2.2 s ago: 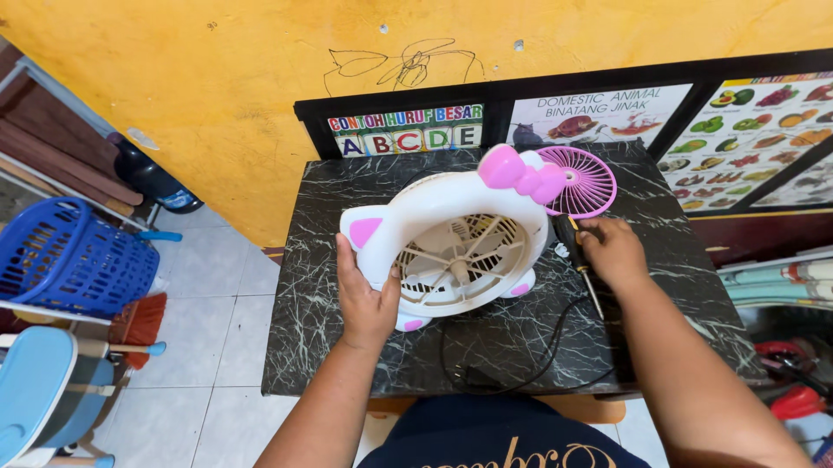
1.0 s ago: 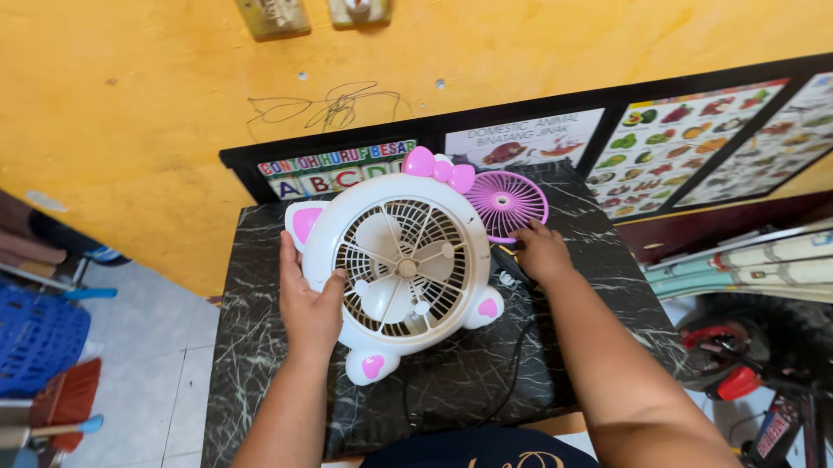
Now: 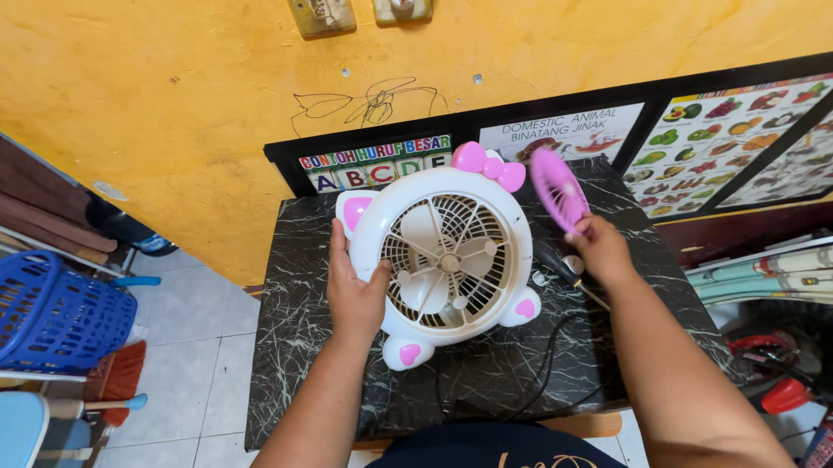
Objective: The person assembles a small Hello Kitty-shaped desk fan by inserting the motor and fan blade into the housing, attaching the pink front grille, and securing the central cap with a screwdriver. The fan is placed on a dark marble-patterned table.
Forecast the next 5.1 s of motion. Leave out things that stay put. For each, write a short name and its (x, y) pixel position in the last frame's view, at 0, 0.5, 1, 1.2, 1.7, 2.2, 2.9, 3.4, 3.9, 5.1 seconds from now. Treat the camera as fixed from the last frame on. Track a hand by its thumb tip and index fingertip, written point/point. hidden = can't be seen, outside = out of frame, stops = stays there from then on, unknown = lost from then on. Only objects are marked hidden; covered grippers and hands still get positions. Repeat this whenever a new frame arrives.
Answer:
round pink front grille: (558, 190) (474, 249) (454, 266) (452, 269) (451, 269) (462, 274) (461, 275) (458, 275) (460, 276) (466, 280)
left hand: (386, 264)/(333, 222) (364, 261)/(337, 223) (385, 282)/(333, 231) (399, 279)/(335, 226) (409, 278)/(334, 231) (422, 287)/(341, 233) (426, 291)/(337, 242) (420, 293)/(331, 248) (424, 295)/(334, 249) (433, 301)/(342, 252)
right hand: (568, 236)/(576, 232) (517, 312)/(521, 297) (494, 323)/(496, 312) (488, 330)/(494, 316) (482, 321)/(485, 279) (481, 319)/(489, 290) (486, 305)/(494, 282) (483, 317)/(493, 274) (491, 311)/(494, 289) (510, 309)/(498, 285)

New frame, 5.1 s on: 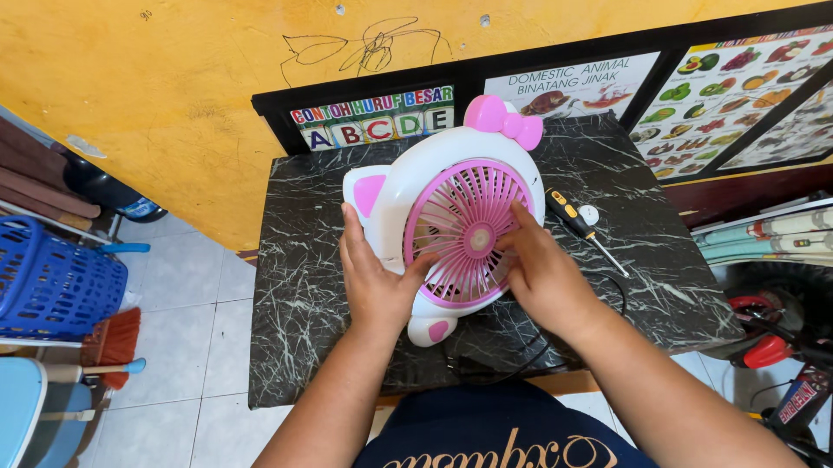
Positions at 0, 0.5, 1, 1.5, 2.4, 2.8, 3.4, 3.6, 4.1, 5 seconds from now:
white and pink Hello Kitty fan body: (459, 225) (448, 223) (444, 219) (447, 221) (441, 219) stops
round pink front grille: (474, 235) (466, 233) (458, 229) (462, 231) (456, 228) (455, 229) (455, 231) (451, 229) (448, 230) (456, 232)
small white plastic grille retainer: hidden hidden hidden hidden (544, 236) (544, 236) (544, 236) (544, 236) (545, 236) (455, 236)
left hand: (439, 258)/(342, 207) (430, 255)/(331, 208) (420, 251)/(321, 208) (425, 253)/(326, 208) (418, 250)/(320, 209) (406, 245)/(320, 212) (406, 253)/(315, 220) (401, 250)/(313, 218) (396, 252)/(311, 220) (411, 258)/(318, 221)
right hand: (519, 265)/(507, 241) (516, 260)/(514, 248) (515, 266)/(534, 266) (507, 257)/(504, 245) (536, 277)/(543, 272) (556, 253)/(565, 222) (551, 232)/(550, 206) (556, 241)/(552, 225) (546, 243)/(550, 231) (473, 250)/(471, 239)

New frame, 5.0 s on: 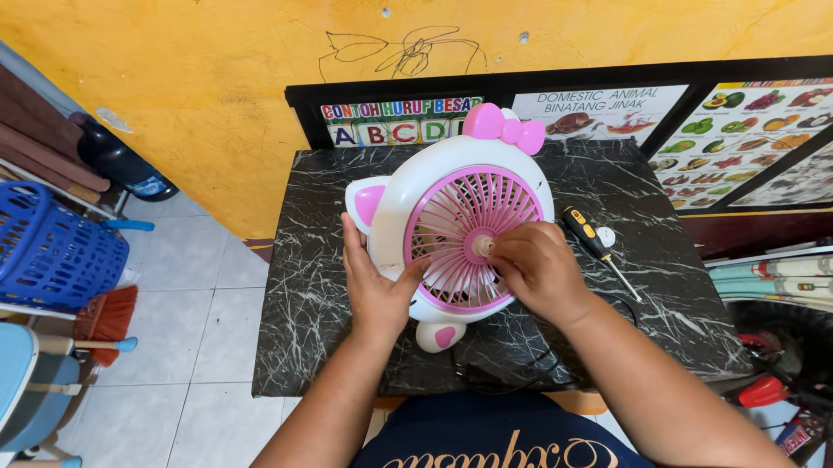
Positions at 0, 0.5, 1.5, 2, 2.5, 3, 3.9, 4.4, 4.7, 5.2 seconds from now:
white and pink Hello Kitty fan body: (462, 231) (463, 232) (465, 231) (466, 232) (469, 233) (465, 228) (442, 221) (438, 214) stops
round pink front grille: (478, 242) (477, 242) (480, 242) (481, 244) (483, 246) (480, 239) (443, 208) (439, 203) stops
small white plastic grille retainer: (484, 246) (481, 244) (482, 243) (486, 245) (488, 247) (485, 239) (488, 258) (481, 280) (484, 289) (477, 288)
left hand: (430, 263)/(343, 218) (432, 263)/(344, 216) (430, 265)/(345, 216) (432, 264)/(347, 211) (432, 265)/(352, 210) (430, 255)/(349, 205) (410, 242)/(342, 214) (485, 303)/(474, 268) (498, 315)/(484, 276) (485, 307)/(478, 276)
right hand: (494, 261)/(494, 250) (506, 259)/(485, 248) (489, 255)/(491, 241) (490, 259)/(498, 238) (500, 261)/(506, 240) (501, 250)/(499, 239) (499, 271)/(504, 261) (496, 293)/(502, 280) (507, 299)/(510, 292) (529, 283)/(535, 278)

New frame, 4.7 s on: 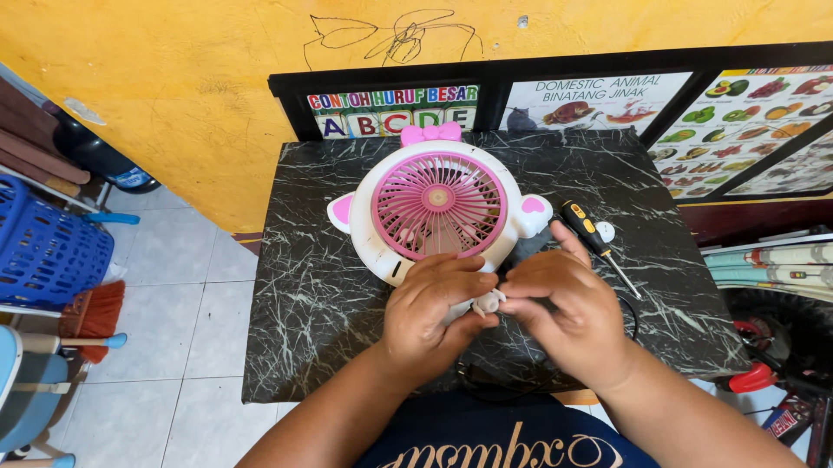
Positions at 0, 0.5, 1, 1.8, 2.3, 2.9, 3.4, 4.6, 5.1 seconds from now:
white and pink Hello Kitty fan body: (437, 216) (437, 216) (437, 216) (437, 216) (437, 216) (437, 216) (437, 216) (435, 243) (444, 249)
round pink front grille: (439, 204) (439, 204) (439, 204) (439, 204) (439, 204) (439, 204) (439, 204) (445, 237) (457, 249)
small white plastic grille retainer: (488, 303) (479, 299) (446, 308) (256, 383) (286, 376) (416, 333) (463, 303) (465, 237) (460, 249)
left hand: (499, 322)/(485, 283) (485, 313)/(478, 282) (449, 320)/(449, 291) (267, 392)/(248, 364) (292, 386)/(280, 356) (414, 343)/(418, 312) (464, 327)/(465, 283) (380, 271)/(360, 243) (388, 281)/(361, 243)
right hand: (508, 305)/(512, 299) (531, 288)/(538, 282) (516, 293)/(513, 291) (341, 406)/(348, 404) (331, 362)/(319, 362) (461, 309)/(452, 316) (477, 310)/(478, 297) (480, 243)/(478, 231) (475, 253)/(467, 244)

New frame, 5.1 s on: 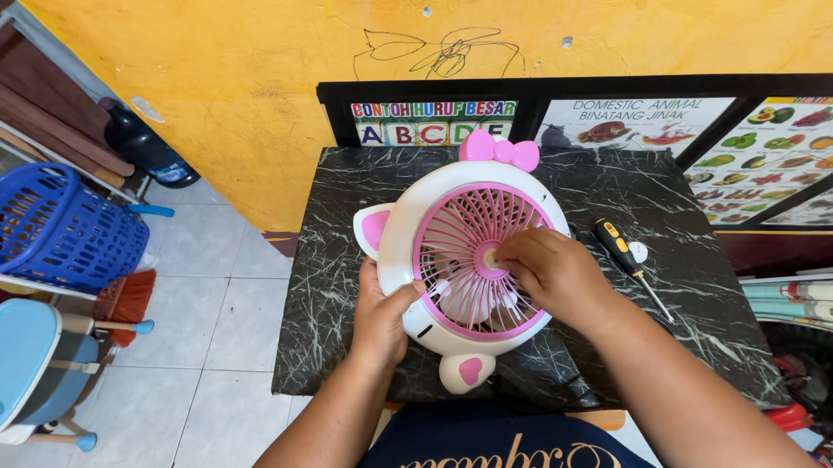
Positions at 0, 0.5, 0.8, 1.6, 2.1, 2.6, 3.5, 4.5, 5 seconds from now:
round pink front grille: (487, 259) (491, 261) (486, 258) (474, 248) (473, 243) (479, 247) stops
small white plastic grille retainer: (492, 259) (496, 263) (488, 254) (472, 241) (473, 235) (479, 238) (478, 238) hidden hidden
black and yellow screwdriver: (631, 264) (631, 264) (619, 258) (594, 244) (614, 202) (566, 165) (503, 176) stops
left hand: (417, 285)/(392, 245) (419, 286)/(393, 242) (416, 283)/(392, 243) (412, 279)/(394, 258) (418, 283)/(367, 257) (461, 253)/(462, 221) (474, 242)/(476, 227) (476, 245)/(476, 231) (480, 228)/(491, 214)
right hand: (507, 264)/(500, 255) (506, 275)/(501, 252) (572, 243)/(568, 230) (592, 262)/(604, 231) (606, 218)/(627, 184) (581, 163)/(604, 117) (505, 176)/(520, 125) (506, 174)/(506, 129) (503, 175)/(499, 126)

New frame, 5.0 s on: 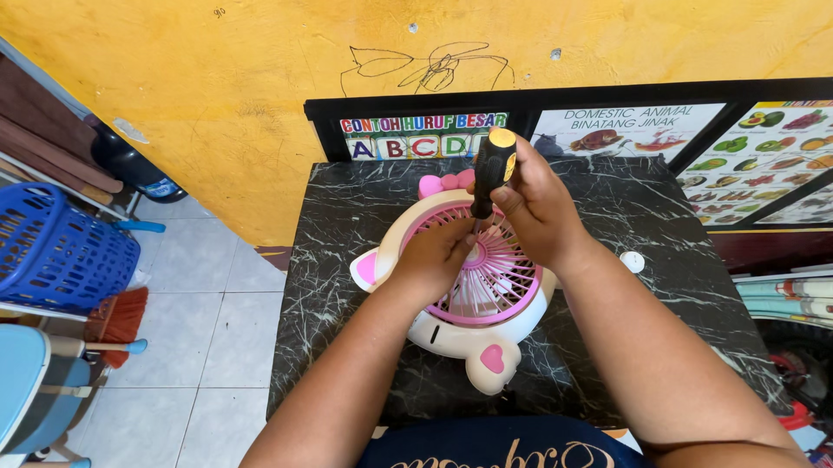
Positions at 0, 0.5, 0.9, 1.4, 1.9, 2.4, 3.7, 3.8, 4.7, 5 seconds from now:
black and yellow screwdriver: (487, 187) (501, 184) (485, 183) (479, 186) (468, 201) (480, 182) (492, 180) (497, 180) (483, 180) (518, 184)
left hand: (473, 239)/(483, 225) (478, 243)/(478, 234) (479, 237)/(481, 223) (481, 239)/(473, 235) (471, 245)/(473, 219) (478, 242)/(475, 234) (477, 240)/(474, 237) (478, 241)/(474, 238) (482, 245)/(475, 236) (465, 269)/(471, 235)
right hand: (494, 188)/(488, 138) (477, 173)/(522, 117) (495, 168)/(486, 129) (513, 156)/(473, 148) (488, 204)/(475, 173) (484, 182)/(475, 152) (470, 180)/(502, 149) (481, 178)/(520, 145) (526, 145)/(483, 134) (593, 138)/(540, 125)

